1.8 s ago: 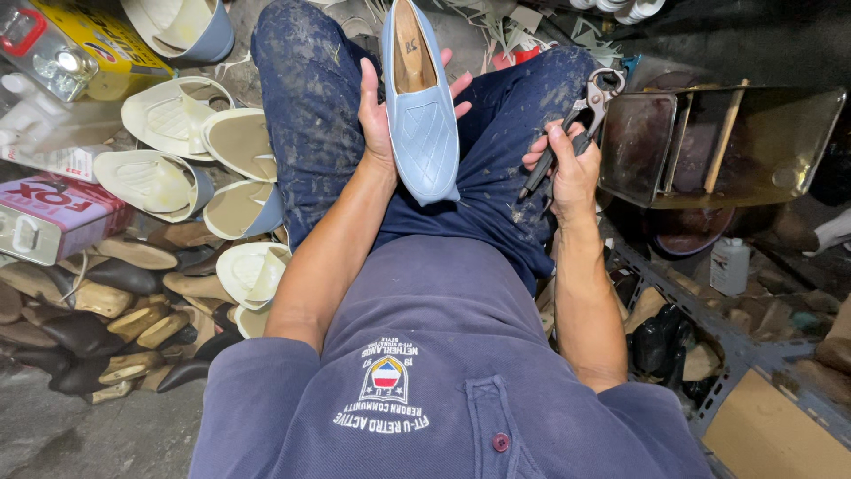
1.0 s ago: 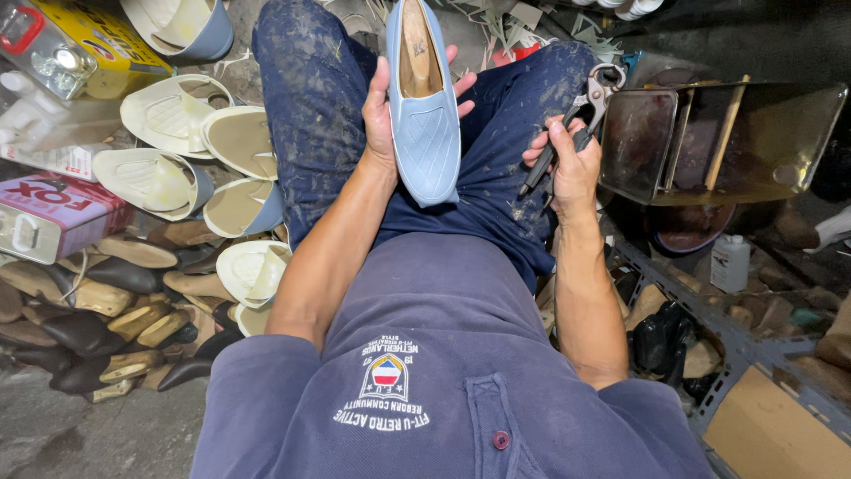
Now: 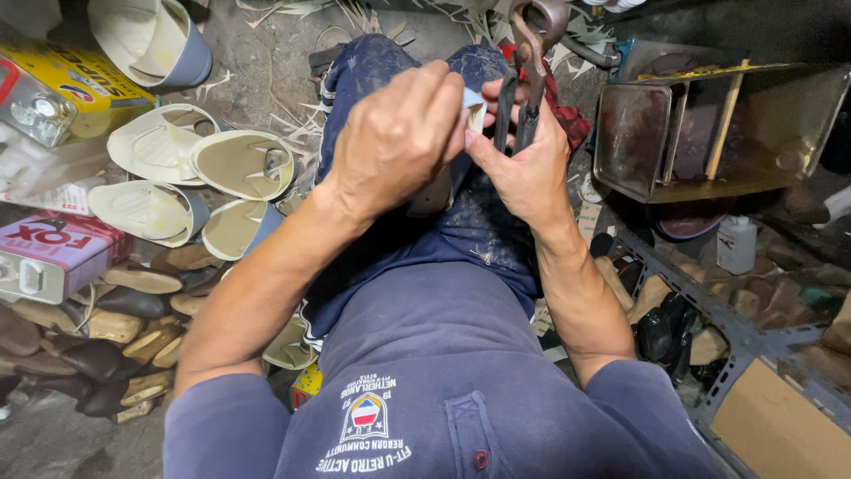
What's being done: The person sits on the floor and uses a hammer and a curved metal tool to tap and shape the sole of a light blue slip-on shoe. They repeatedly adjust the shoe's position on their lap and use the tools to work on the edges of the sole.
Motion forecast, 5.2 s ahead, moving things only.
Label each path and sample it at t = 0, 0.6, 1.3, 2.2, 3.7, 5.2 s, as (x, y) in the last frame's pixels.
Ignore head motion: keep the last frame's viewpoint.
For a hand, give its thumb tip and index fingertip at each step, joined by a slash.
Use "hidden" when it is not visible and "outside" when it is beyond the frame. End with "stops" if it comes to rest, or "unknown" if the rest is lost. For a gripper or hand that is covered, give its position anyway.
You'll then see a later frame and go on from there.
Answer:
light blue slip-on shoe on a wooden last: (452, 133) (412, 127) (439, 159) (420, 142) (384, 121) (402, 110)
metal lasting pincers: (527, 73) (527, 183) (486, 274) (459, 254) (400, 207) (422, 176)
left hand: (463, 104)/(448, 91) (413, 143)/(397, 72) (431, 215)/(422, 157) (404, 204)/(393, 160) (348, 165)/(340, 122) (349, 142)/(343, 99)
right hand: (467, 132)/(493, 89) (509, 205)/(491, 186) (502, 313)/(443, 277) (455, 279)/(439, 263) (414, 220)/(404, 206) (434, 178)/(432, 172)

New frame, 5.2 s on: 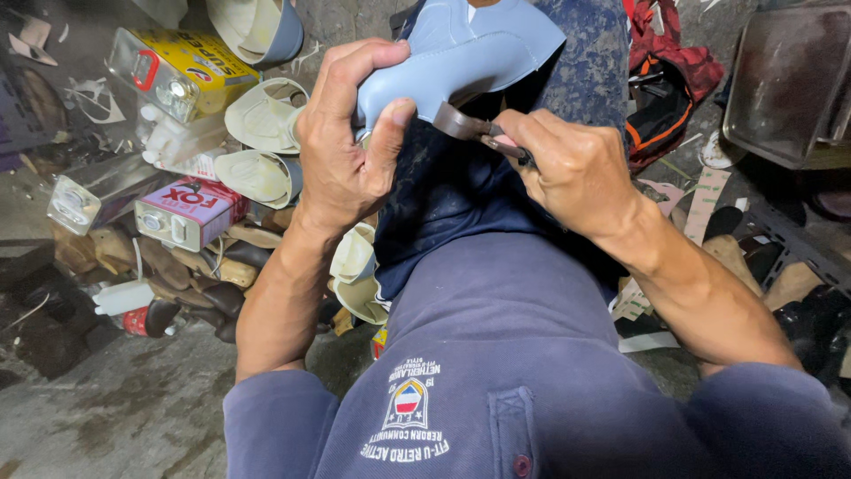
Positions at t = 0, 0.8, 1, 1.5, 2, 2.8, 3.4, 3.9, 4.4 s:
light blue slip-on shoe on a wooden last: (459, 60) (463, 70) (471, 58) (477, 42) (477, 56) (464, 67) (458, 61) (507, 109) (499, 103)
metal lasting pincers: (488, 136) (470, 155) (482, 132) (486, 123) (485, 144) (468, 150) (542, 218) (578, 242) (578, 242)
left hand: (400, 100)/(396, 53) (407, 98)/(399, 55) (403, 94)/(398, 51) (410, 79)/(407, 37) (427, 112)/(414, 64) (425, 114)/(407, 74) (416, 118)/(394, 75) (475, 104)/(465, 79) (466, 121)/(464, 80)
right hand: (503, 138)/(501, 131) (488, 183)/(468, 145) (493, 161)/(498, 168) (495, 142)/(496, 124) (497, 166)/(501, 154) (470, 171)/(463, 149) (553, 237)/(565, 226) outside (578, 103)/(576, 70)

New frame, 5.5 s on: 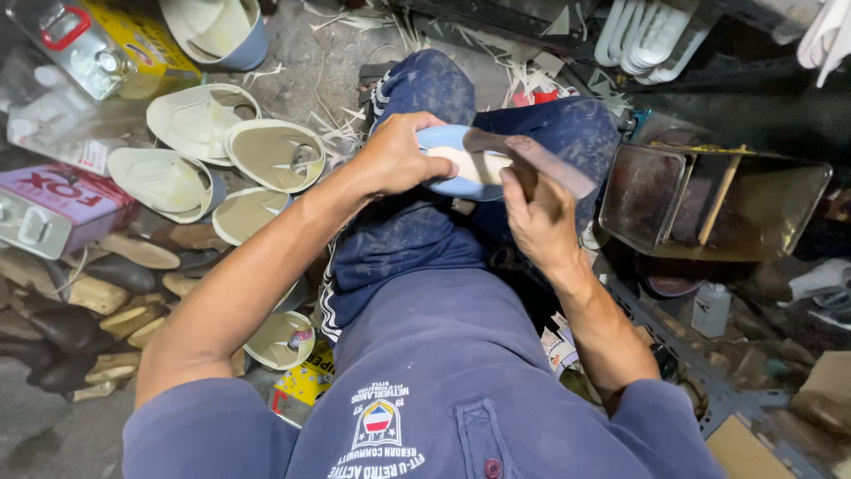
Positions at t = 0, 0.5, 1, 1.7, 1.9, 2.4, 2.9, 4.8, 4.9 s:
light blue slip-on shoe on a wooden last: (465, 162) (519, 207) (506, 173) (507, 168) (501, 168) (507, 161) (524, 171) (478, 153) (479, 156)
cobbler's hammer with wooden handle: (532, 160) (651, 210) (631, 233) (602, 170) (636, 152) (597, 206) (598, 238) hidden hidden
left hand: (454, 172)/(453, 133) (556, 224)/(541, 159) (472, 215)/(488, 144) (499, 210)/(503, 169) (512, 211)/(503, 171) (514, 200)/(496, 158) (523, 205)/(500, 158) (436, 134)/(505, 104) (445, 125)/(504, 114)
right hand: (510, 170)/(511, 155) (626, 217)/(611, 223) (612, 240)/(606, 234) (574, 182)/(593, 150) (603, 151)/(581, 136) (576, 212)/(575, 198) (573, 230)/(577, 226) unknown

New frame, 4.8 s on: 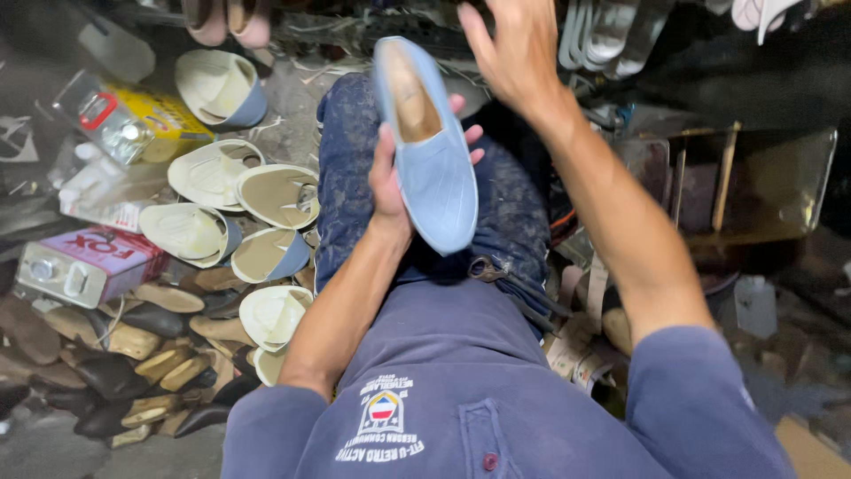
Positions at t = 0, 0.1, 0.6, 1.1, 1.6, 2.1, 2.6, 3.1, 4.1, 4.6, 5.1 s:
light blue slip-on shoe on a wooden last: (425, 146) (434, 153) (433, 144) (434, 143) (435, 145) (437, 141) (429, 147) (431, 177) (472, 143) stops
metal lasting pincers: (513, 286) (513, 286) (513, 286) (513, 286) (513, 286) (511, 274) (551, 262) (528, 271) (552, 197) (536, 175) (569, 152)
left hand: (379, 133)/(447, 99) (395, 128)/(452, 111) (392, 122)/(451, 111) (387, 121)/(453, 109) (386, 121)/(454, 105) (387, 118)/(455, 103) (381, 124)/(446, 117) (389, 150)/(449, 141) (482, 170)/(496, 116) (484, 162)/(486, 116) (490, 166)/(493, 124)

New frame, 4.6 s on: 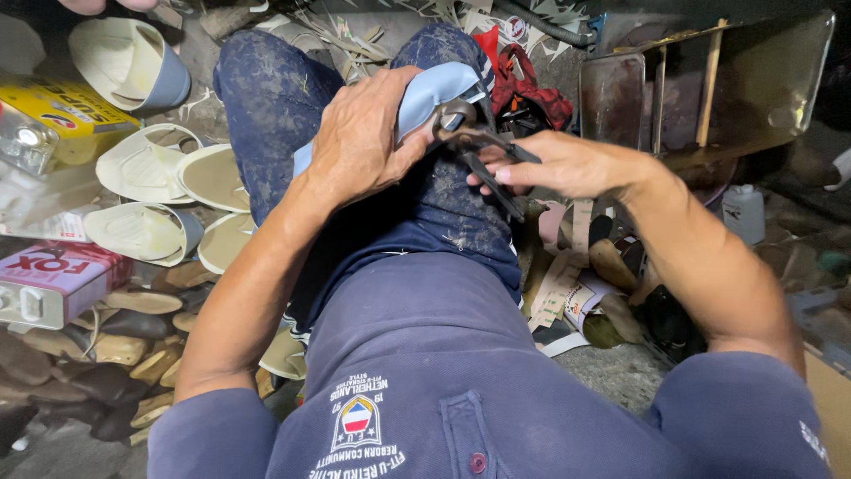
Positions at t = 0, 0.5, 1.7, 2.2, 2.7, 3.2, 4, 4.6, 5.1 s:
light blue slip-on shoe on a wooden last: (412, 113) (412, 120) (388, 138) (397, 139) (396, 128) (394, 158) (401, 147) (389, 146) (374, 136)
metal lasting pincers: (481, 149) (519, 115) (491, 174) (499, 149) (496, 132) (501, 176) (496, 158) (466, 248) (462, 233)
left hand: (427, 135)/(420, 78) (434, 139)/(430, 87) (430, 144)/(424, 90) (433, 130)/(434, 91) (430, 119)/(431, 83) (450, 150)/(446, 110) (447, 134)/(445, 105) (463, 128)/(445, 106) (426, 116)/(410, 72)
right hand: (496, 176)/(470, 179) (540, 147)/(533, 135) (509, 202)/(516, 193) (533, 174)/(499, 138) (537, 151)/(522, 123) (539, 195)/(537, 181) (513, 184)/(516, 183) (461, 236)/(473, 217) outside

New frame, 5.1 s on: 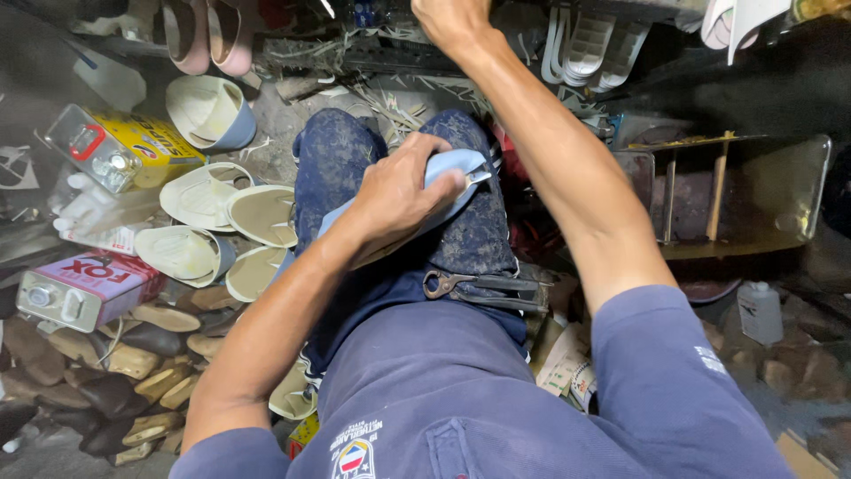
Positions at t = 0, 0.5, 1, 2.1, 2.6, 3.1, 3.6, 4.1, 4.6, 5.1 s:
light blue slip-on shoe on a wooden last: (412, 197) (421, 203) (426, 205) (403, 203) (399, 205) (401, 211) (413, 233) (414, 186) (398, 187) (409, 180)
cobbler's hammer with wooden handle: hidden (558, 203) (550, 205) (551, 223) (505, 223) (525, 213) (597, 218) (512, 192) (482, 150) (507, 214)
left hand: (459, 186)/(450, 149) (458, 204)/(467, 154) (458, 205)/(469, 155) (469, 193)/(429, 188) (461, 198)/(430, 186) (467, 208)/(440, 181) (408, 266)/(393, 240) (399, 229)/(392, 200) (398, 227)/(391, 202) (407, 220)/(392, 194)
right hand: outside/(469, 14) (514, 202)/(510, 204) (504, 201)/(503, 173) (526, 236)/(537, 214) (482, 221)/(476, 193) (504, 215)/(512, 197) (574, 223)/(560, 230) (481, 197)/(482, 169) (461, 169)/(472, 151) (475, 215)/(488, 202)

